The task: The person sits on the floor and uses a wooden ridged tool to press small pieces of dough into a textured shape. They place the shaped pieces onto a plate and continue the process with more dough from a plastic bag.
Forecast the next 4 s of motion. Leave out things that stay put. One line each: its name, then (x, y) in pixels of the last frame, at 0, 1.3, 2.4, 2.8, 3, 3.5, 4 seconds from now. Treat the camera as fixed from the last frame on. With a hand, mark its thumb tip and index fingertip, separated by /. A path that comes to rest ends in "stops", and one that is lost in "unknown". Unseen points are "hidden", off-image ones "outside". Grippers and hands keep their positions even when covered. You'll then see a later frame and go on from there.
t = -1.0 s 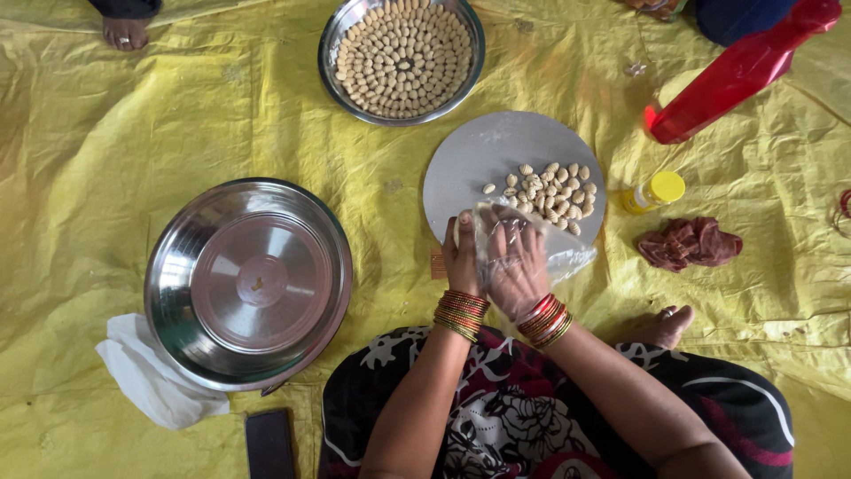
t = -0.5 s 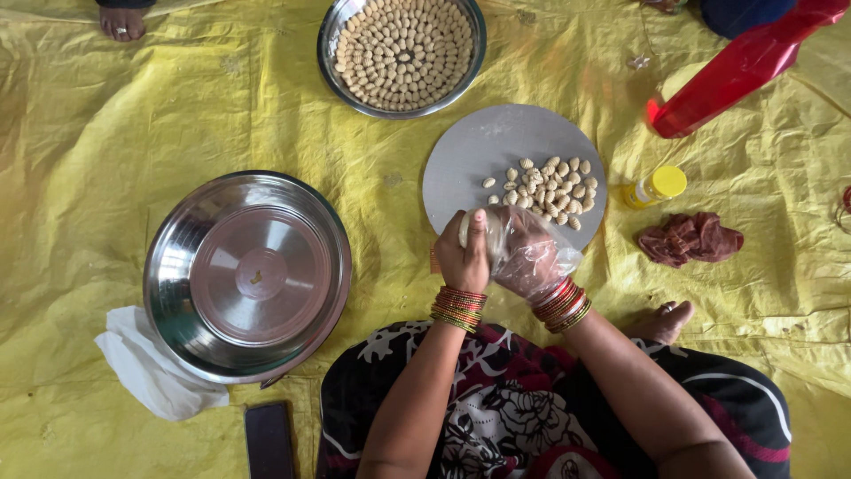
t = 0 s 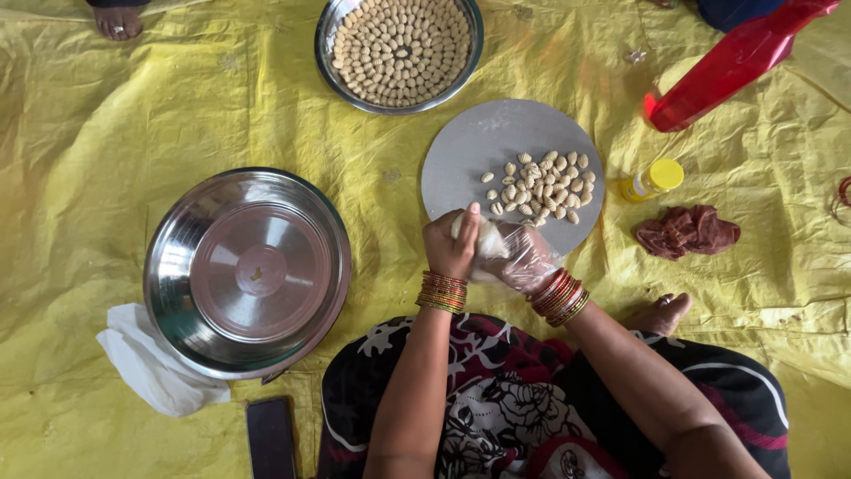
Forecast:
clear plastic bag of dough: (500, 247) (450, 225) (385, 205) stops
large lump of dough: hidden (480, 415) (482, 230) (435, 225) (458, 241) (501, 237) (518, 243)
left hand: (474, 205)/(480, 223) (405, 191)/(416, 203) (475, 215)/(482, 179) (414, 198)/(429, 204) (429, 207)/(448, 217) (507, 225)/(473, 182) (521, 256)/(495, 202)
right hand: (478, 262)/(479, 241) (482, 459)/(462, 447) (494, 236)/(489, 233) (499, 208)/(500, 209) (507, 216)/(467, 218) (516, 214)/(485, 214) (506, 243)/(518, 219)

